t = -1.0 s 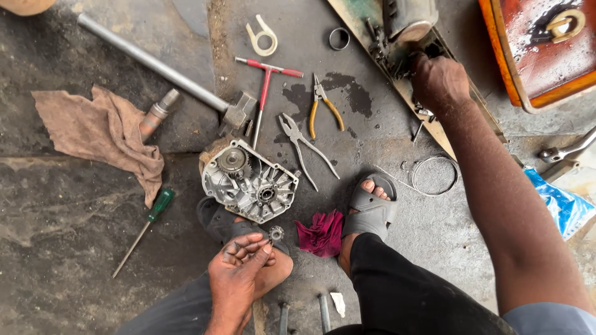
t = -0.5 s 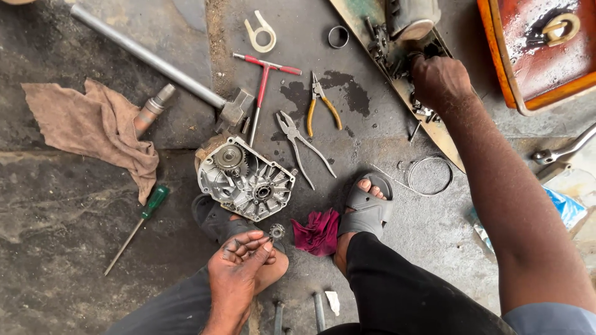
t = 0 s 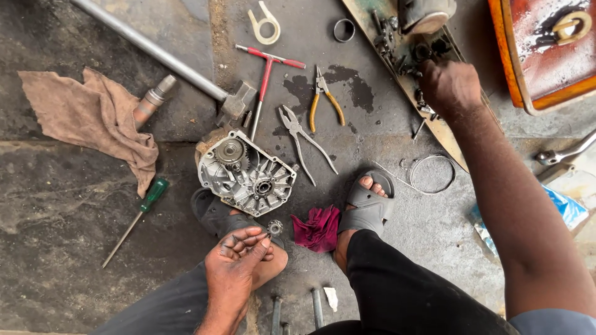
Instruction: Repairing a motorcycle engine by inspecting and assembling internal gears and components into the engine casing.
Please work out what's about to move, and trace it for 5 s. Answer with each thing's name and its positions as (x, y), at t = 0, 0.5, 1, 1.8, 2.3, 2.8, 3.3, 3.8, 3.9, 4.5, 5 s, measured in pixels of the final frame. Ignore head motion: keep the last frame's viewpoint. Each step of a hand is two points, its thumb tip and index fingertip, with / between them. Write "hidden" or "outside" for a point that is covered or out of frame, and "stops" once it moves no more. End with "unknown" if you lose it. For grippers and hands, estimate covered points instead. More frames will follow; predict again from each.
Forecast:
small metal pinion gear: (275, 227) (272, 226) (248, 218) (244, 206) (241, 208) (242, 209) (240, 207) (246, 206) (246, 207) (276, 181) (256, 155)
left hand: (265, 243)/(260, 231) (260, 241)/(255, 229) (240, 231)/(233, 224) (235, 220)/(231, 214) (234, 222)/(230, 214) (234, 222)/(230, 214) (234, 221)/(228, 214) (240, 216)/(239, 209) (241, 216)/(240, 207) (232, 190)/(218, 185) (250, 190)/(211, 164)
right hand: (427, 63)/(431, 88) (411, 84)/(412, 79) (255, 179)/(257, 172) (249, 173)/(252, 166) (249, 172)/(251, 165) (250, 172)/(247, 165) (254, 174)/(246, 164) (258, 168)/(243, 160) (256, 170)/(242, 162) (275, 191)/(272, 177) (257, 167)/(261, 149)

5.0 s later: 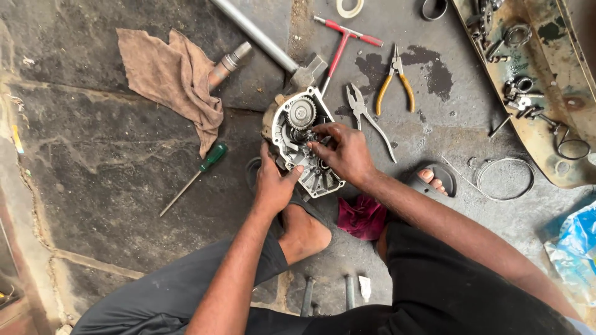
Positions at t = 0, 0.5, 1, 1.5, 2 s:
silver engine casing: (303, 142) (309, 137) (315, 133) (309, 122) (305, 120)
left hand: (299, 170)/(266, 140) (306, 165)/(265, 138) (315, 158)/(269, 133) (324, 156)/(266, 130) (323, 156)/(267, 132)
right hand: (310, 148)/(316, 131) (303, 137)/(311, 126) stops

